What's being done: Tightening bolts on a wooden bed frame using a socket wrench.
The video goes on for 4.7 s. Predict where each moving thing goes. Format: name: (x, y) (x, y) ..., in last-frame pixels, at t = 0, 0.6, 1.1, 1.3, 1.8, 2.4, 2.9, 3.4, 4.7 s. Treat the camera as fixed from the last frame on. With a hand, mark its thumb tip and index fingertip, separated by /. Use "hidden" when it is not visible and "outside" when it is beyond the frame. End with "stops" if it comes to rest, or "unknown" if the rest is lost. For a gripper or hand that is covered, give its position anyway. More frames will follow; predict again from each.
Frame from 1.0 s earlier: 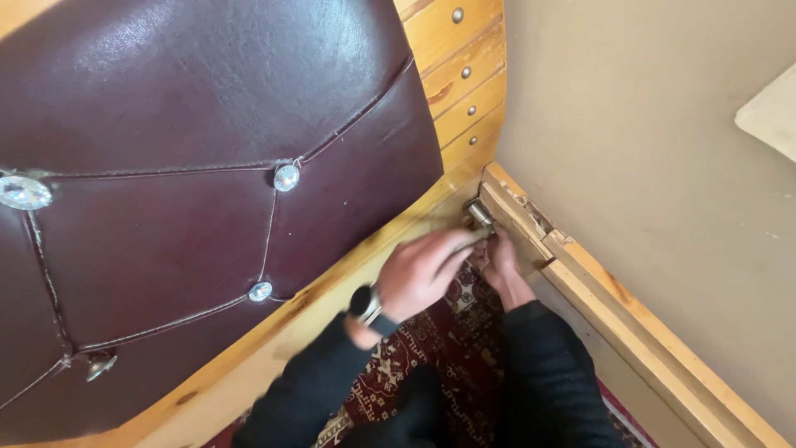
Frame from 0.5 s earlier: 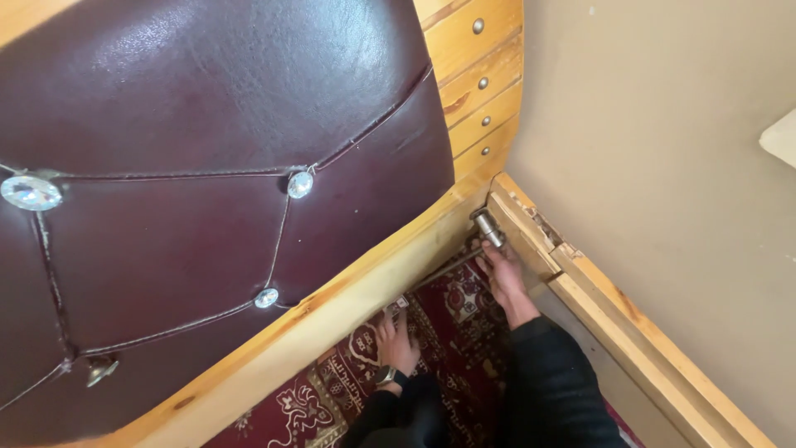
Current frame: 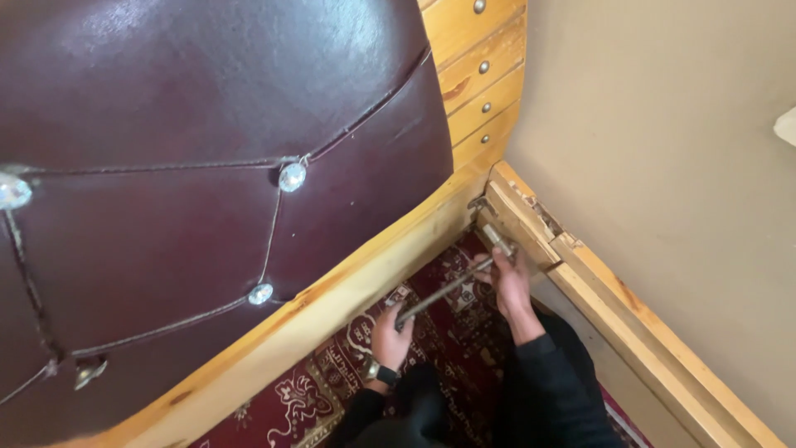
metal socket wrench: (450, 286) (487, 228) (475, 230) (437, 263) (462, 266) (463, 292) (458, 252) (513, 214) (444, 292)
left hand: (409, 319)/(402, 299) (487, 227)/(499, 202) (469, 241)/(475, 225) (391, 301)/(395, 297) (425, 328)/(428, 298) (427, 319)/(418, 297) (419, 271)/(438, 254) (514, 210)/(541, 197) (408, 325)/(411, 315)
right hand: (496, 250)/(498, 243) (506, 228)/(481, 235) (502, 226)/(482, 236) (495, 228)/(488, 231) (492, 229)/(493, 230) (517, 254)/(504, 260) (506, 235)/(488, 248) (507, 229)/(487, 242) (501, 248)/(495, 249)

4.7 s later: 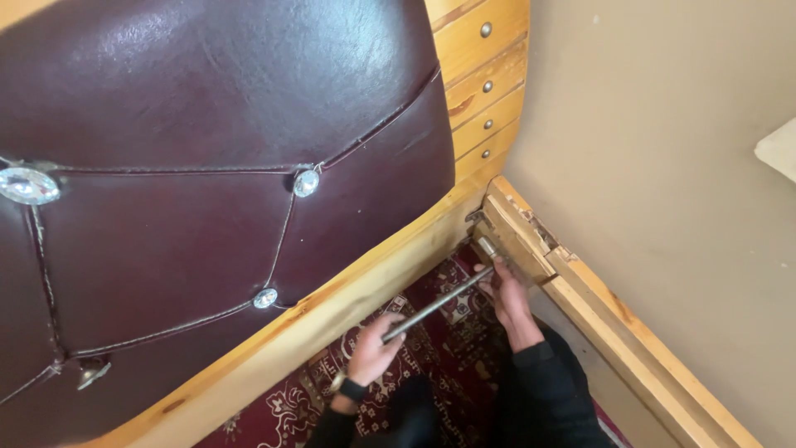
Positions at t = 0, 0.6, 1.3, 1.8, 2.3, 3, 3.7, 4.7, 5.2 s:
metal socket wrench: (442, 301) (467, 243) (454, 294) (447, 269) (430, 315) (439, 345) stops
left hand: (405, 333)/(408, 323) (454, 253)/(458, 245) (399, 354)/(390, 326) (414, 280)/(409, 277) (415, 349)/(407, 350) (425, 376)/(420, 374) stops
right hand: (498, 258)/(492, 259) (498, 233)/(482, 246) (494, 260)/(499, 246) (499, 246)/(484, 253) (468, 267)/(458, 275) (482, 218)/(480, 224) (479, 221)/(485, 223) (482, 218)/(479, 227) (482, 218)/(478, 226)

